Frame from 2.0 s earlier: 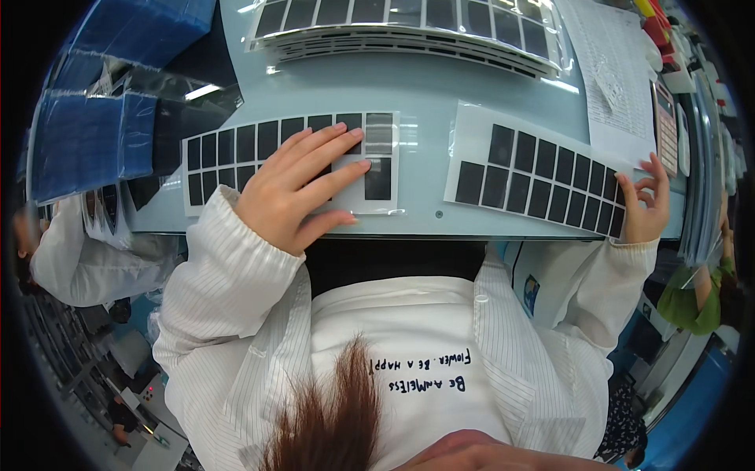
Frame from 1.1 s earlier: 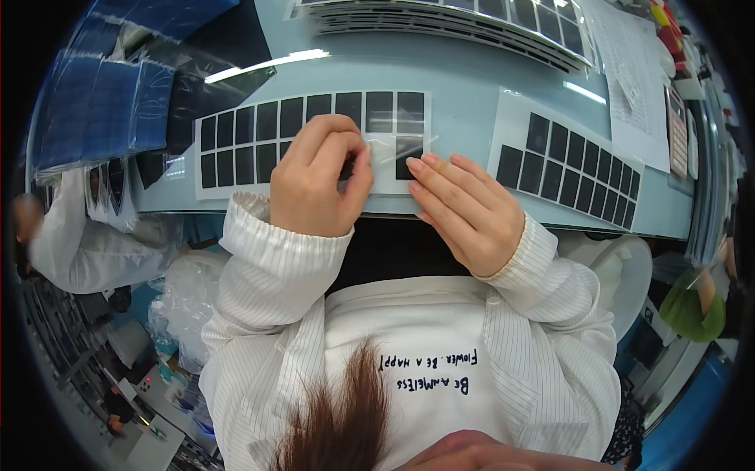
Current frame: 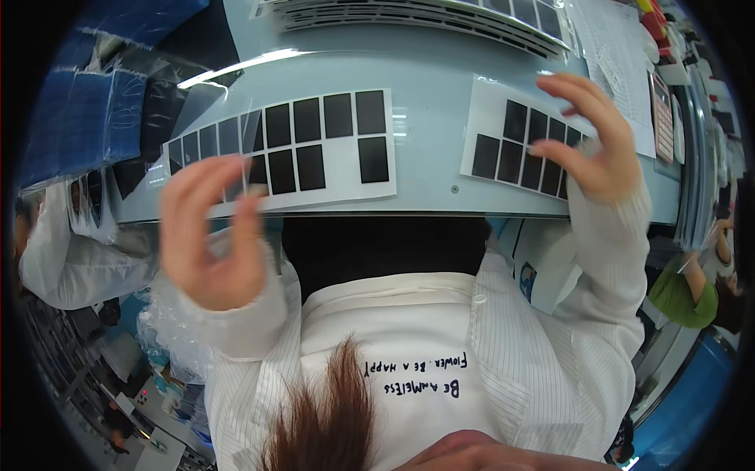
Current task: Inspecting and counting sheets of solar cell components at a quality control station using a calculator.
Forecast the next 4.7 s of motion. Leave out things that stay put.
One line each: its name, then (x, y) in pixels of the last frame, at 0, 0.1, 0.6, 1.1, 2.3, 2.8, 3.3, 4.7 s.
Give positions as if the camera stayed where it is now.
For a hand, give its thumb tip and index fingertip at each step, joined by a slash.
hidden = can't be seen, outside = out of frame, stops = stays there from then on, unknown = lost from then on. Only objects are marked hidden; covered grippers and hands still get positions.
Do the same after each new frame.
small black rectangular cell: (373, 160) (373, 160) (373, 160) (373, 160) (373, 160) (373, 160) (373, 160) (513, 108)
left hand: (250, 191)/(234, 165) (358, 200)/(358, 164) (451, 181)/(464, 100) (453, 177)/(486, 111) (457, 205)/(491, 160) (473, 224)/(503, 176) (479, 217)/(508, 190) (490, 220)/(507, 194)
right hand: (540, 149)/(544, 85) (507, 132)/(509, 64) (480, 144)/(473, 91) (555, 177)/(556, 172) (527, 186)/(542, 150) (548, 176)/(541, 138) (488, 224)/(494, 172) (532, 116)/(527, 99)

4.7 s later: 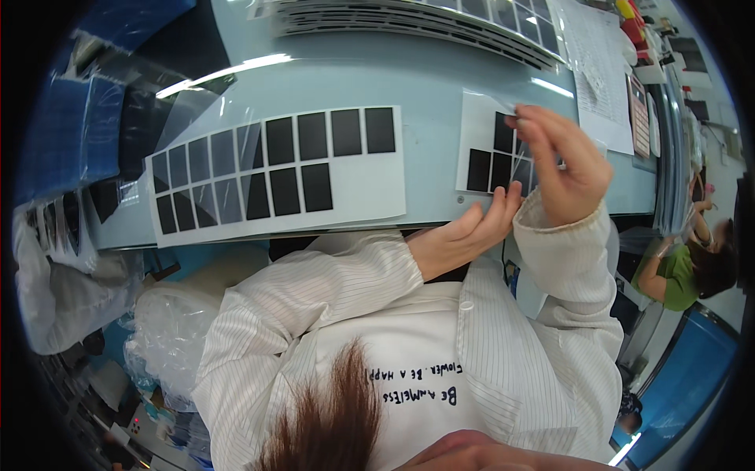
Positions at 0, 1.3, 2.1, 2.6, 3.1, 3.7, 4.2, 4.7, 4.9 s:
white sheet of black cells with clear film: (272, 170) (272, 170) (272, 170) (272, 170) (261, 166) (312, 132) (297, 145) (298, 137) (306, 139)
white sheet of black cells with clear film: (537, 155) (539, 162) (533, 163) (521, 153) (522, 157) (601, 126) outside stops
small black rectangular cell: (513, 119) (483, 134) (473, 129) (473, 129) hidden hidden hidden hidden hidden
left hand: (486, 224)/(503, 199) (489, 231)/(511, 208) (499, 248)/(527, 246) (435, 258)/(456, 257) (214, 229)/(176, 210) (298, 231)/(262, 181) (297, 247)/(257, 198) (278, 246)/(243, 195) (273, 237)/(251, 189)
right hand: (533, 127)/(528, 112) (497, 156)/(502, 140) (557, 181)/(553, 173) (476, 195)/(470, 152) (439, 234)/(457, 127) (645, 177)/(644, 146) (347, 109)/outside (420, 252)/(444, 178) (338, 250)/(344, 128)

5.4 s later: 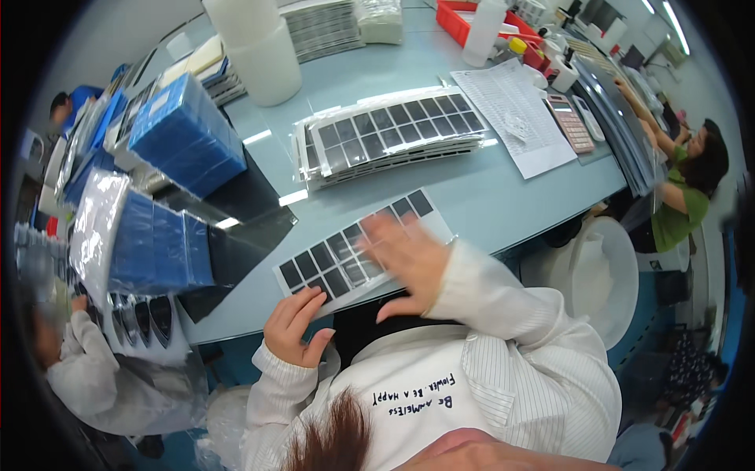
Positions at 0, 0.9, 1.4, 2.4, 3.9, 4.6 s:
white sheet of black cells with clear film: (363, 250) (566, 89) (491, 72) (402, 55) stops
pink calculator: (570, 124) (570, 124) (570, 124) (570, 124) (552, 153) (551, 173)
printed paper table: (516, 118) (516, 118) (516, 118) (517, 113) (501, 127) (501, 127)
small white paper label: (516, 127) (516, 127) (516, 127) (516, 127) (516, 127) (594, 153)
left hand: (330, 321)/(318, 294) (366, 256)/(371, 243) (520, 202)/(533, 173) (522, 213)/(531, 184) (516, 207)/(525, 186) (518, 208)/(529, 186)
right hand: (391, 308)/(376, 237) (590, 110)/(589, 104) (509, 78)/(504, 66) (545, 70)/(543, 57) (535, 177)/(556, 150) (589, 169)/(595, 163)

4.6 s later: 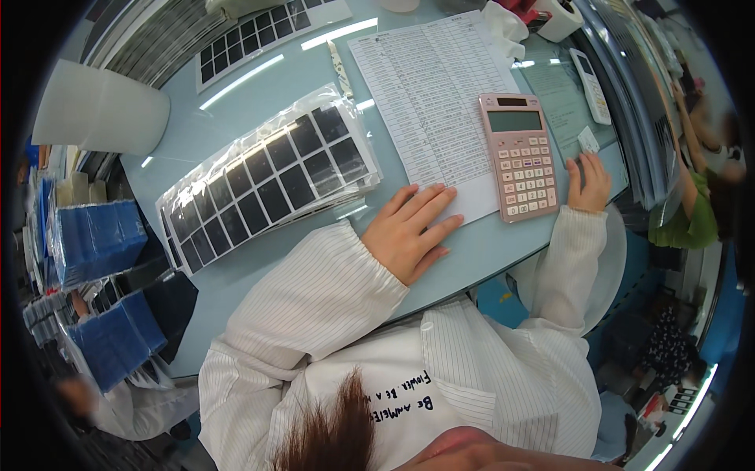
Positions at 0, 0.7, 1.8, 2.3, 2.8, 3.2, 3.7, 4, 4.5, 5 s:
pink calculator: (519, 157) (516, 157) (523, 158) (511, 174) (506, 183) (500, 181) stops
printed paper table: (434, 112) (434, 112) (434, 112) (434, 114) (447, 130) stops
left hand: (441, 248)/(461, 218) (458, 196)/(443, 149) (445, 204)/(451, 167) (445, 188)/(432, 128) (442, 199)/(444, 139) stops
right hand: (576, 161)/(586, 153) (490, 223)/(563, 162) (503, 224)/(561, 156) (513, 244)/(554, 160) (516, 257)/(548, 166) (507, 256)/(541, 165) unknown

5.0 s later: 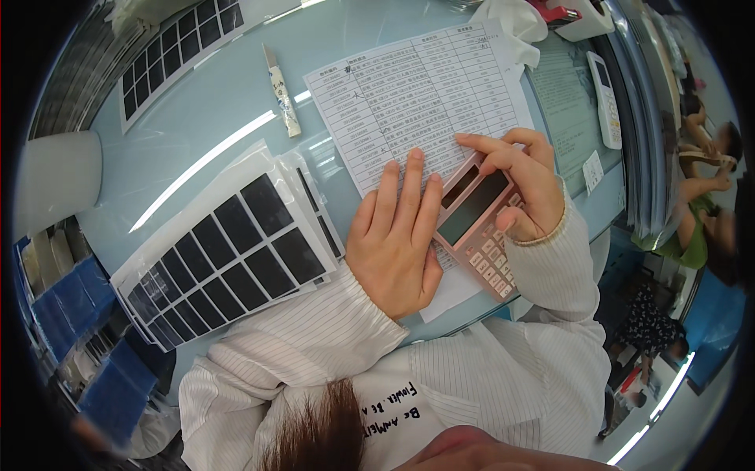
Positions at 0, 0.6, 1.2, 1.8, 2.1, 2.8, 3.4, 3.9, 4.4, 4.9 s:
pink calculator: (484, 224) (484, 224) (484, 224) (489, 221) (484, 188) (465, 160) stops
right hand: (497, 236)/(492, 171) (511, 215)/(510, 157) (502, 210)/(510, 154) (488, 301)/(540, 196) (473, 254)/(539, 178) (465, 294)/(494, 257) (512, 282)/(530, 240) (489, 283)/(511, 228) (467, 278)/(490, 221) (541, 255)/(554, 197)

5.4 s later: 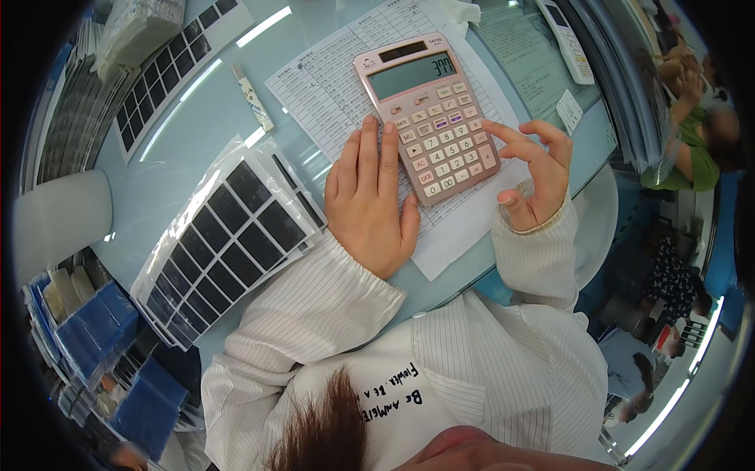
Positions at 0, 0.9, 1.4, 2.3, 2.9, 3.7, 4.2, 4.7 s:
white sheet of black cells with clear film: (219, 243) (219, 243) (219, 265) (236, 288) (235, 271) stops
left hand: (403, 199)/(387, 130) (400, 205)/(381, 135) (263, 309)/(233, 287) (259, 317)/(290, 308) (194, 332)/(245, 319) (178, 344)/(219, 334) (192, 344)/(225, 334) (195, 345)/(228, 333)
right hand: (490, 199)/(511, 152) (522, 171)/(510, 132) (567, 149)/(537, 128) (332, 295)/(344, 301) (335, 303)/(326, 261) (289, 338)/(271, 298) (278, 349)/(252, 307) (272, 358)/(240, 319)

